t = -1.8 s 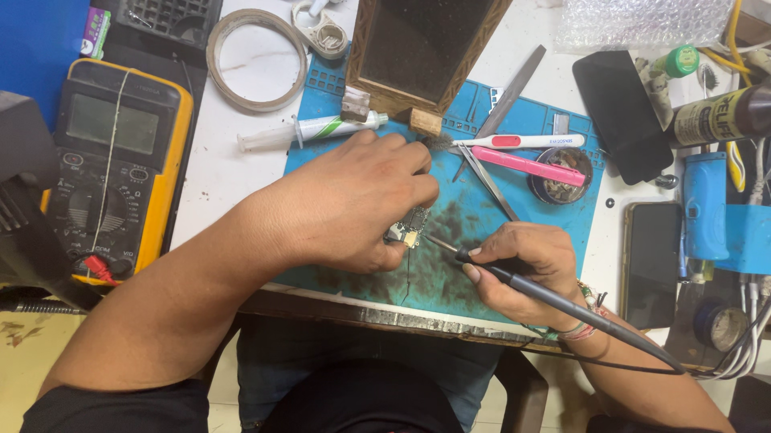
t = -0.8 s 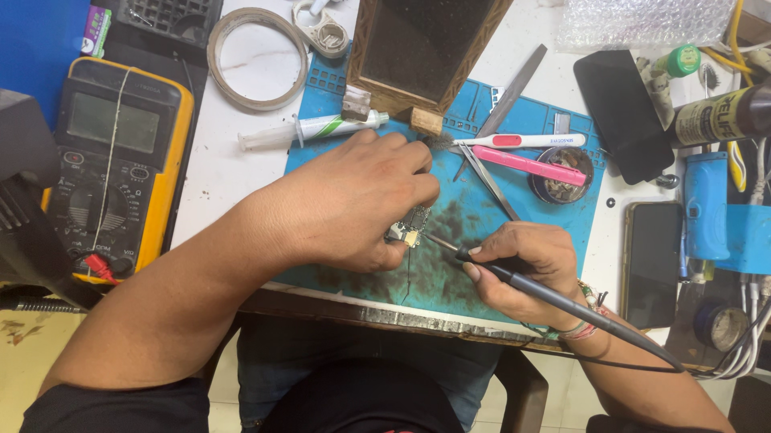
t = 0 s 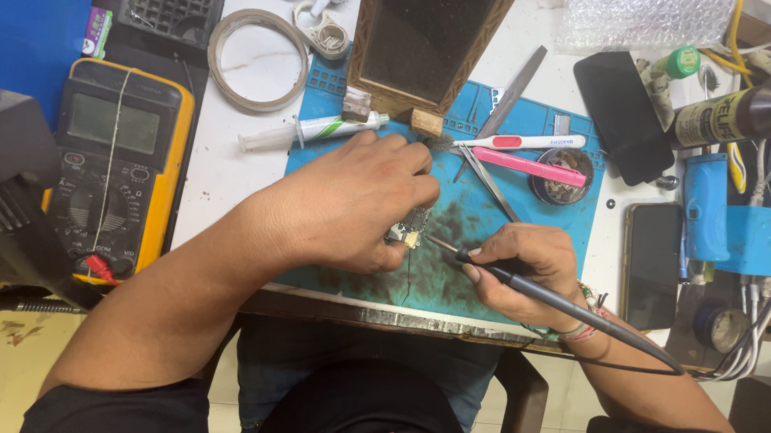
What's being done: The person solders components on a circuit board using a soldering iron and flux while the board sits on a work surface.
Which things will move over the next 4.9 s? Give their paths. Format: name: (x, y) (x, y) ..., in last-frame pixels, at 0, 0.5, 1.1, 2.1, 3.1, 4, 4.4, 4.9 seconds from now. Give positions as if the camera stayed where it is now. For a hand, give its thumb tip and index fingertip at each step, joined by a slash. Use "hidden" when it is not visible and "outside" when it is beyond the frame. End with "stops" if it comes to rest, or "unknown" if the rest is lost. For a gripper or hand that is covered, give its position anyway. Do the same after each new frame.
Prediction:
grey soldering iron: (530, 289) (533, 285) (533, 286) (534, 281) (536, 277) (701, 263) (675, 248) (669, 249)
right hand: (473, 270)/(480, 259) (475, 266)/(485, 257) (474, 267)/(482, 256) (478, 258)/(488, 251) (478, 251)/(488, 242) (647, 206)/(656, 208) (624, 188)/(633, 192) (620, 186)/(630, 196)

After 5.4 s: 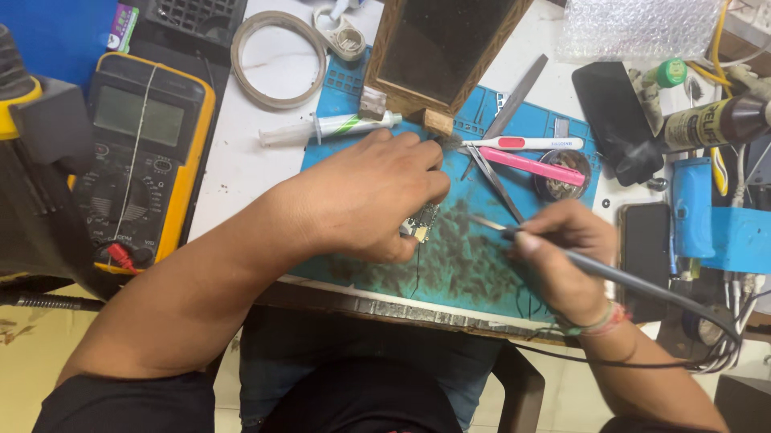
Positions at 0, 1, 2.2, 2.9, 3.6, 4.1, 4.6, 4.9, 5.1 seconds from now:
grey soldering iron: (581, 261) (535, 262) stops
left hand: (405, 247)/(419, 202) (388, 243)/(400, 201) stops
right hand: (534, 237)/(537, 233) (478, 241)/(486, 232) stops

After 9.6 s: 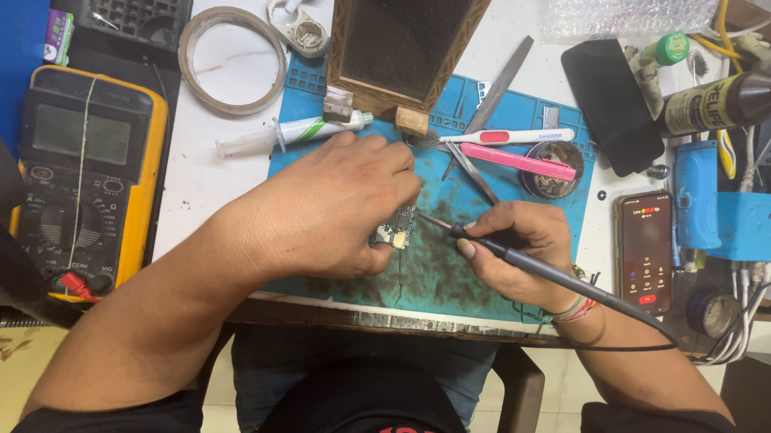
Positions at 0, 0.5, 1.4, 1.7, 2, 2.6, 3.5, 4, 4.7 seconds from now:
left hand: (380, 253)/(391, 204) (382, 253)/(393, 204) (382, 254)/(393, 204) (381, 255)/(393, 205) (382, 255)/(395, 203) (381, 254)/(394, 203) (382, 254)/(393, 204) (382, 254)/(393, 204) (375, 251)/(375, 181)

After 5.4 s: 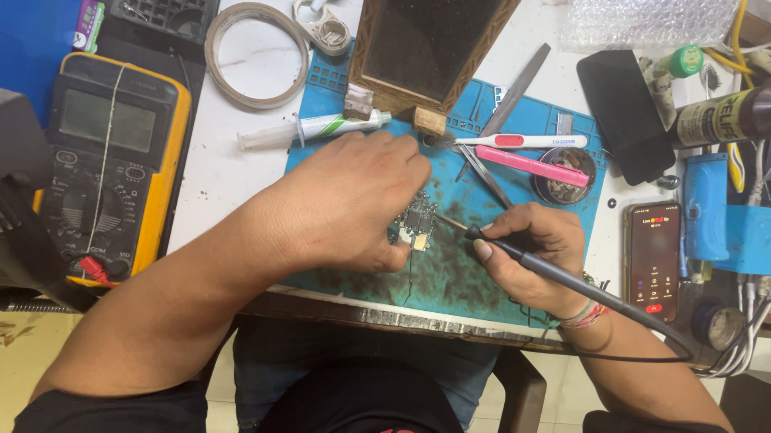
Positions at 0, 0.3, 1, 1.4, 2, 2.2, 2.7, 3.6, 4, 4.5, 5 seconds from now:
grey soldering iron: (541, 267) (541, 267) (540, 267) (540, 268) (557, 267) (555, 270) (538, 273) stops
small phone circuit board: (416, 223) (415, 222) (415, 222) (415, 223) (419, 215) (417, 215) (416, 207) stops
left hand: (398, 253)/(400, 189) (397, 254)/(399, 190) (398, 253)/(399, 191) (398, 253)/(399, 191) (408, 256)/(404, 179) (401, 256)/(393, 186) (395, 238)/(401, 184) stops
right hand: (482, 243)/(493, 236) (483, 243)/(493, 236) (482, 244)/(492, 236) (483, 244)/(492, 237) (499, 244)/(507, 236) (495, 245)/(505, 240) (478, 254)/(488, 245) stops

